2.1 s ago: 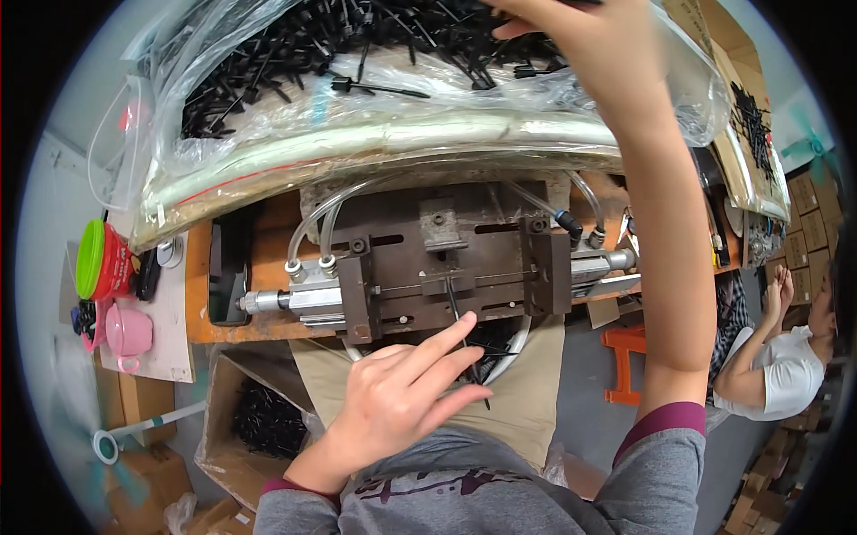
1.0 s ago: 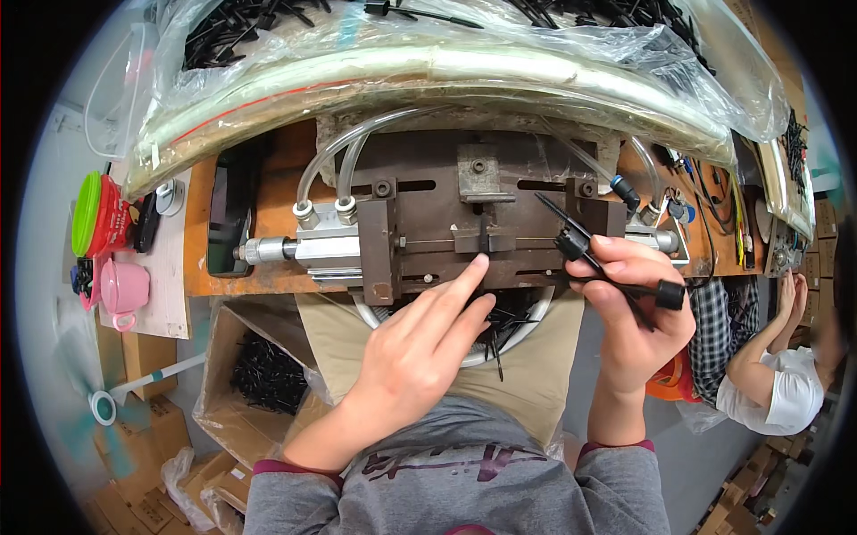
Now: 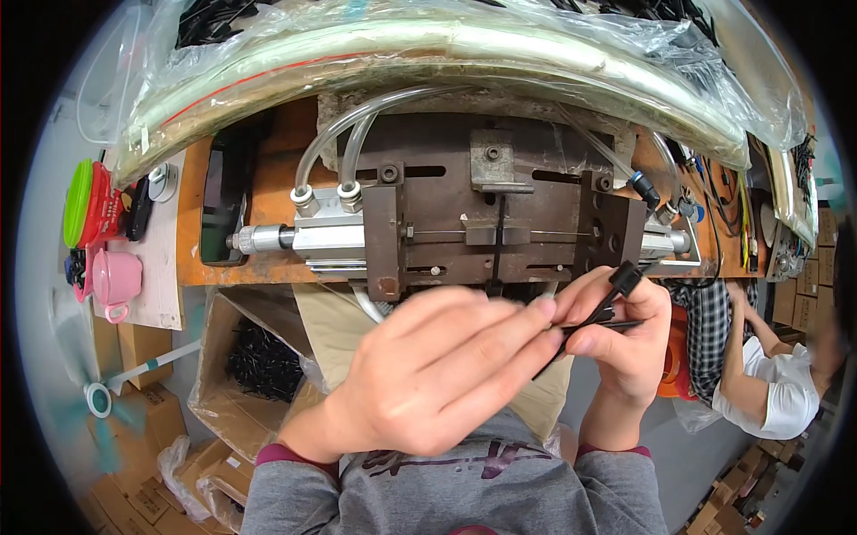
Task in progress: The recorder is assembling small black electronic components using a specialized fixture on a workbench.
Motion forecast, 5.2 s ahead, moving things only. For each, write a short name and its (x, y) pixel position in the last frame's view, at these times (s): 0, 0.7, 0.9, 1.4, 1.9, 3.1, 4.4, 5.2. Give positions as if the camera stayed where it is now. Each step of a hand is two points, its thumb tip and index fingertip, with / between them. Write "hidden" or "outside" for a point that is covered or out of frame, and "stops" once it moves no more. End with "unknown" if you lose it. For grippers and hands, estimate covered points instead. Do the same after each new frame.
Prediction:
black plastic wand with cap: (589, 325) (499, 228) (500, 221) (497, 246) hidden hidden hidden hidden
black plastic wand with cap: (603, 302) (666, 310) (653, 325) (539, 347) (490, 223) (503, 239) (481, 376) (501, 372)
black plastic wand with cap: (611, 226) (646, 225) (659, 231) (592, 242) (638, 295) (473, 290) (433, 351) (451, 454)
left hand: (512, 358)/(541, 328) (488, 316)/(493, 292) (489, 311)/(496, 286) (534, 385)/(537, 324) (477, 320)/(485, 295) (450, 366)/(447, 340) (454, 380)/(461, 361) (483, 421)/(490, 398)
right hand: (564, 345)/(576, 313) (623, 296)/(653, 278) (607, 292)/(636, 276) (547, 304)/(549, 281) (627, 305)/(660, 238) (505, 309)/(507, 290) (491, 381)/(496, 372) (533, 330)/(511, 329)

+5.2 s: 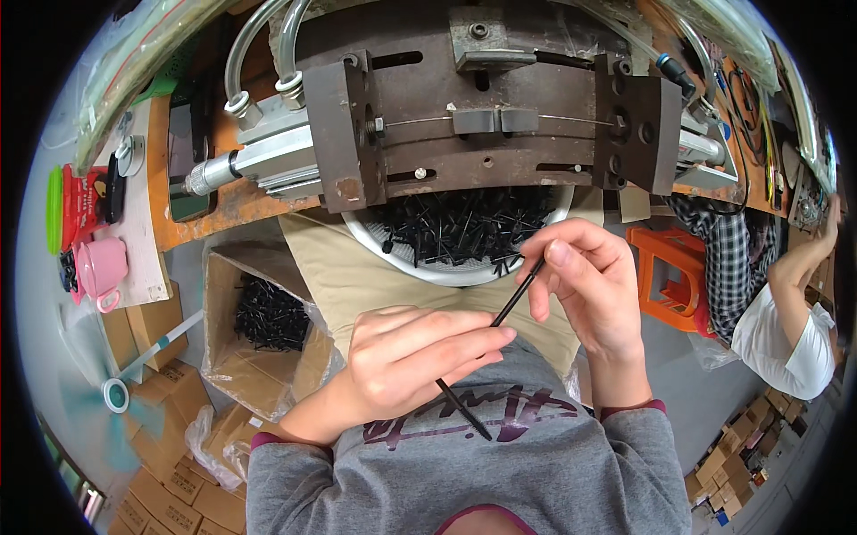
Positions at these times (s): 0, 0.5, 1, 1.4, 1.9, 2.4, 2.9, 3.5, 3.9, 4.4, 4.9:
black plastic wand with cap: (514, 300) (553, 319) (442, 275) (471, 265) (508, 252) hidden hidden hidden hidden hidden hidden
black plastic wand with cap: (458, 404) (459, 437) (364, 353) hidden hidden hidden hidden hidden hidden hidden hidden
left hand: (495, 360)/(502, 333) (509, 378)/(525, 356) (452, 334)/(442, 300) (416, 276)/(443, 237) (487, 302)/(475, 285) (65, 310)/(103, 268) unknown
right hand: (551, 245)/(523, 245) (606, 249)/(600, 253) unknown

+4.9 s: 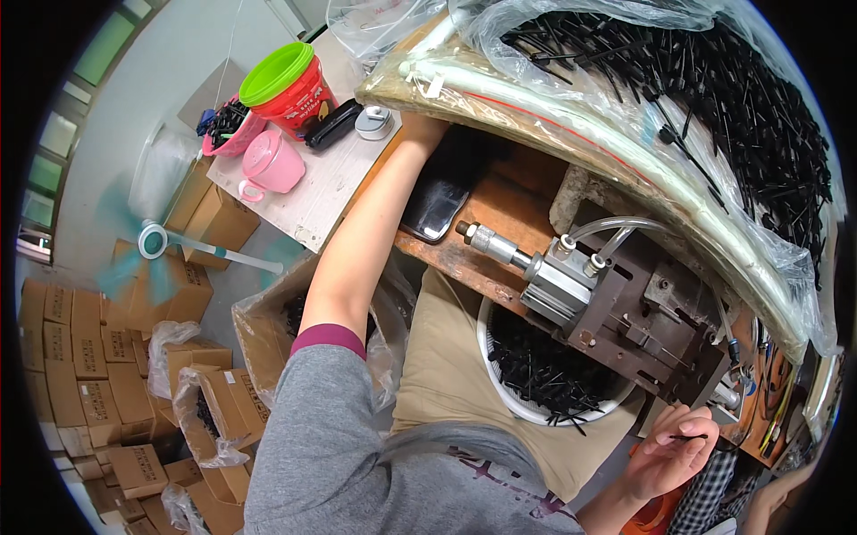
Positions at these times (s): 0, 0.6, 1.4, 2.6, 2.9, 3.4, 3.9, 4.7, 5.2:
black plastic wand with cap: hidden hidden hidden (577, 404) (587, 411) stops
left hand: (459, 100)/(445, 75) (421, 92)/(420, 69) (411, 83)/(408, 66) (562, 409)/(548, 427) (574, 414)/(555, 433) stops
right hand: (699, 443)/(677, 430) (698, 438)/(674, 425) (699, 427)/(677, 417) (621, 393)/(600, 385) (629, 399)/(609, 393) (618, 402)/(603, 397) (618, 400)/(608, 396) (608, 402)/(595, 399) (608, 402)/(596, 397)

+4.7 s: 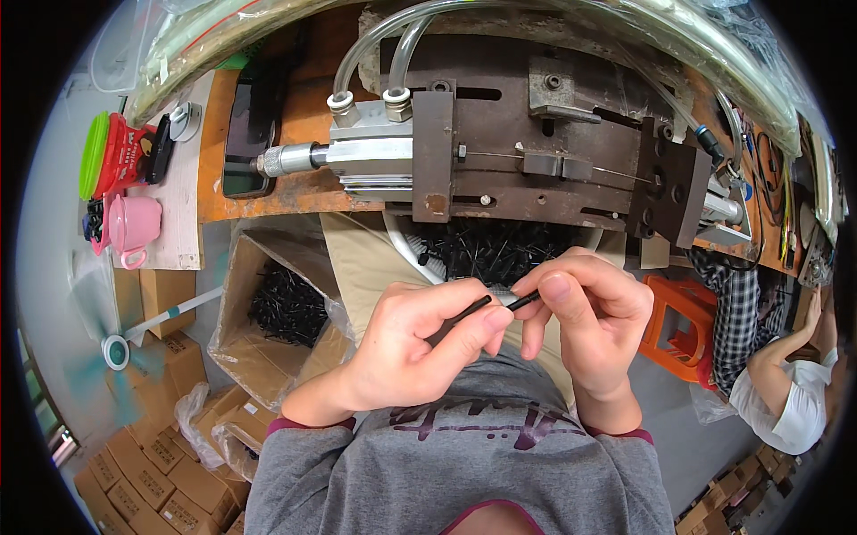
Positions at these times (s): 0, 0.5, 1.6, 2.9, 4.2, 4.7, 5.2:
black plastic wand with cap: (520, 302) (519, 299) (547, 300) (562, 271) (557, 179) (533, 276) (576, 291)
black plastic wand with cap: (459, 318) (460, 315) (476, 380) hidden hidden hidden hidden
left hand: (500, 317)/(491, 343) (503, 313)/(493, 338) (506, 375)/(518, 347) (525, 342)/(542, 311) (559, 290)/(572, 258) (520, 326)/(552, 210) (529, 365)/(553, 329)
right hand: (539, 278)/(520, 280) (540, 277)/(520, 276) (595, 240)/(553, 245) (591, 238)/(582, 216) outside outside (641, 178)/(610, 195)

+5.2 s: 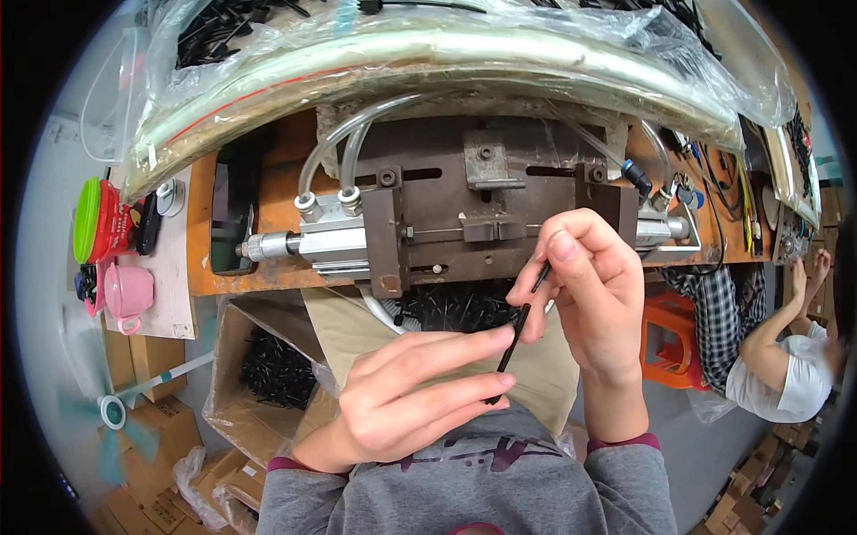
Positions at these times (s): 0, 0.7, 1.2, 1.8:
right hand: (560, 231)/(537, 250) (544, 263)/(528, 263) (539, 279)/(527, 276) (539, 287)/(527, 284)

